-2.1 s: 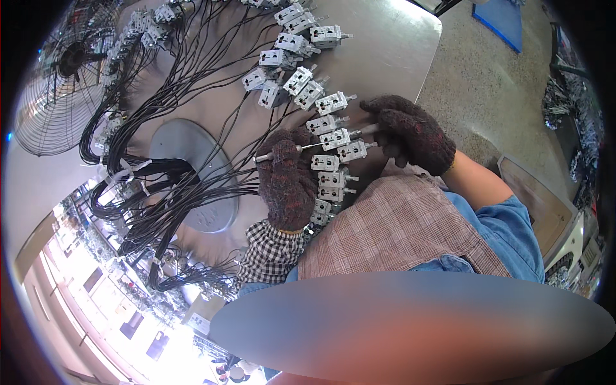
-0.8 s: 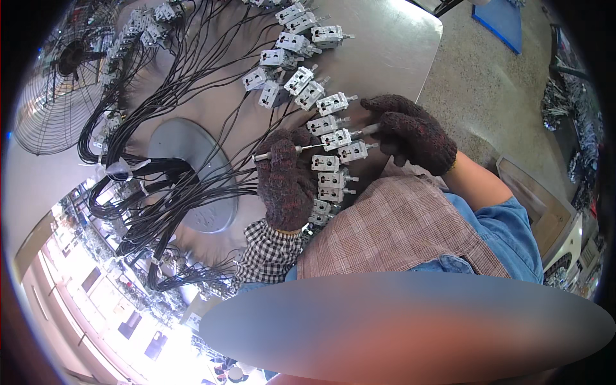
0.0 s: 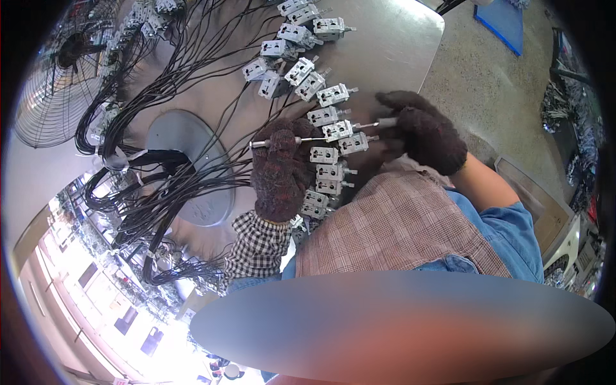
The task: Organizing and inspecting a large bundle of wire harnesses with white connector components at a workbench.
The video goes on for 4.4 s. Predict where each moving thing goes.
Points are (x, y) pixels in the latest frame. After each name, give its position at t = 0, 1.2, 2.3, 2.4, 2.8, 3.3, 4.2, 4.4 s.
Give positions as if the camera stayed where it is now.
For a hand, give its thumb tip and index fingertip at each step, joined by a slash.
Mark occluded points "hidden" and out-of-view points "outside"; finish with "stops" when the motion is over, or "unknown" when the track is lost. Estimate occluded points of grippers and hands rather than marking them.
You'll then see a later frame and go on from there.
thin silver screwdriver: (282, 141) (291, 147) stops
gray-handled screwdriver: (384, 122) (390, 130) (376, 133) stops
right hand: (394, 122)/(379, 99) (412, 123)/(396, 109) (395, 120)/(380, 106) (395, 126)/(381, 110) (396, 125)/(382, 109) (390, 119)/(376, 109) (390, 123)/(378, 109) (394, 118)/(379, 104)

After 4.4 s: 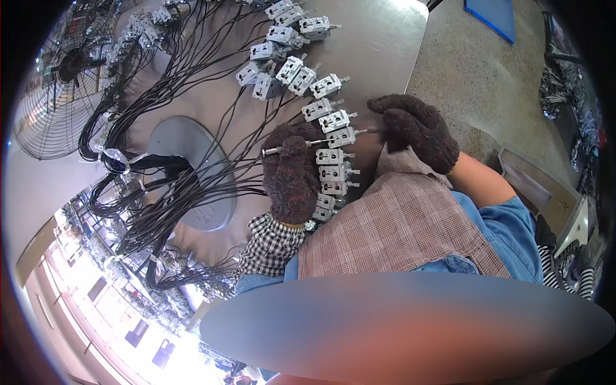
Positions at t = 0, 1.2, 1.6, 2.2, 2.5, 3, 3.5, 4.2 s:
thin silver screwdriver: (292, 147) (292, 148) (290, 150) (286, 166) (287, 166) (287, 165) (285, 162) (285, 158)
gray-handled screwdriver: (374, 129) (376, 127) (379, 129) (369, 155) (365, 158) (368, 159) (366, 155) (365, 155)
left hand: (293, 144)/(297, 130) (294, 139)/(309, 133) (286, 145)/(295, 137) (293, 162)/(292, 159) (288, 159)/(291, 156) (292, 158)/(292, 146) (292, 155)/(293, 149) (284, 156)/(289, 147)
right hand: (394, 110)/(378, 98) (394, 109)/(378, 100) (399, 114)/(382, 107) (388, 154)/(378, 131) (383, 160)/(375, 140) (383, 163)/(384, 140) (378, 159)/(378, 130) (383, 150)/(373, 124)

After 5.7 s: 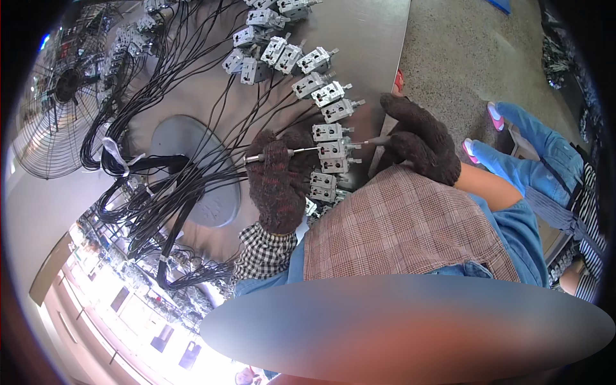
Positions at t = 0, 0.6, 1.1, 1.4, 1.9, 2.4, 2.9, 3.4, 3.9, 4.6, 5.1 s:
thin silver screwdriver: (278, 154) (283, 159) (284, 156) (290, 154) (284, 154) (291, 155) stops
gray-handled screwdriver: (377, 141) (369, 147) (372, 143) (373, 144) (375, 146) (377, 147) (375, 144) (376, 143) (377, 143) (377, 144) (383, 126)
left hand: (278, 151)/(279, 132) (281, 154)/(285, 135) (281, 150)/(287, 133) (315, 158)/(301, 140) (295, 156)/(303, 132) (303, 158)/(285, 133) (292, 147)/(298, 140) (292, 147)/(295, 137) (293, 146)/(301, 139) (290, 146)/(297, 141) (287, 151)/(292, 132)
right hand: (400, 138)/(390, 105) (390, 147)/(378, 112) (392, 144)/(380, 115) (386, 156)/(376, 132) (368, 158)/(358, 126) (389, 155)/(379, 124) (391, 148)/(380, 125) (391, 142)/(380, 119) (391, 152)/(379, 128) (391, 148)/(382, 114) (399, 135)/(391, 108)

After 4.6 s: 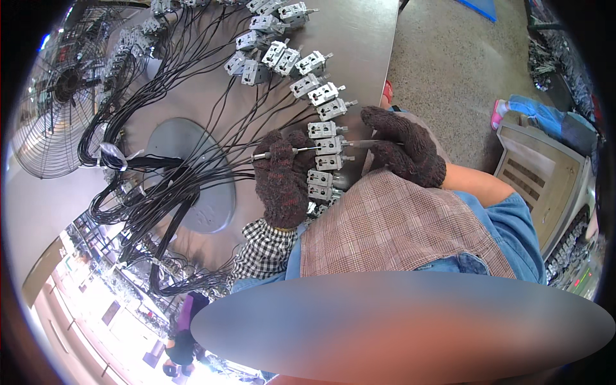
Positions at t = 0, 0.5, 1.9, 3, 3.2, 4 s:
thin silver screwdriver: (282, 153) (281, 154) (267, 117) hidden hidden (211, 288)
gray-handled screwdriver: (363, 143) (368, 127) (307, 41) hidden hidden hidden
black wire bundle with metal connectors: (225, 168) (225, 168) (210, 120) (197, 119) stops
black wire bundle with metal connectors: (180, 286) (180, 286) (180, 286) (218, 286) (221, 283) (238, 265)
left hand: (281, 146)/(288, 142) (279, 150)/(283, 134) (259, 108)/(259, 104) (185, 281)/(176, 275) (183, 278)/(176, 275) (209, 265)/(200, 266)
right hand: (376, 146)/(367, 115) (384, 135)/(376, 111) (322, 29)/(308, 33) (287, 15)/(277, 19) (295, 14)/(282, 13) (286, 19)/(272, 22)

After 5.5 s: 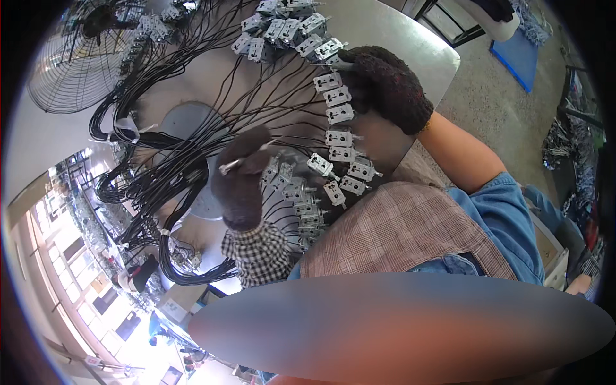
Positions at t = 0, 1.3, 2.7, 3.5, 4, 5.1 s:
thin silver screwdriver: (247, 156) (263, 154) (289, 119) (292, 125) stops
gray-handled screwdriver: (342, 65) (340, 65) (342, 63) (353, 65) (378, 111) (370, 112)
left hand: (249, 148)/(257, 132) (266, 148)/(273, 140) (284, 111)/(291, 101) (287, 117)/(298, 105) (281, 120)/(293, 113) (286, 117)/(305, 113)
right hand: (361, 59)/(345, 58) (359, 60)/(342, 58) (362, 60)/(345, 57) (374, 63)/(349, 57) (397, 100)/(385, 97) (383, 105)/(375, 87)

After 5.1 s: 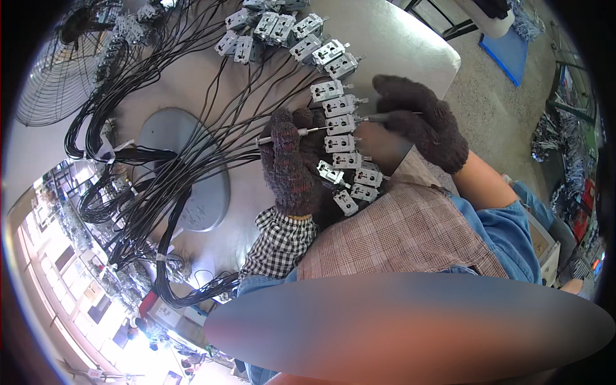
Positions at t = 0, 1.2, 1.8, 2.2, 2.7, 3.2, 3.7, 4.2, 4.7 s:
thin silver screwdriver: (290, 135) (292, 135) (290, 136) (290, 135) (290, 135) (291, 134) (281, 146) (288, 151) (287, 147)
gray-handled screwdriver: (379, 117) (378, 117) (378, 114) (380, 113) (380, 113) (382, 112) (385, 145) (377, 148) (374, 145)
left hand: (286, 122)/(307, 117) (284, 125)/(308, 116) (281, 123)/(313, 114) (286, 121)/(309, 116) (288, 122)/(307, 116) (294, 121)/(316, 116) (278, 137)/(286, 122) (285, 141)/(301, 130) (282, 141)/(292, 122)
right hand: (393, 110)/(385, 89) (396, 102)/(380, 96) (398, 97)/(380, 83) (399, 96)/(381, 83) (399, 96)/(380, 83) (400, 103)/(385, 79) (408, 142)/(396, 119) (400, 149)/(388, 126) (396, 146)/(386, 120)

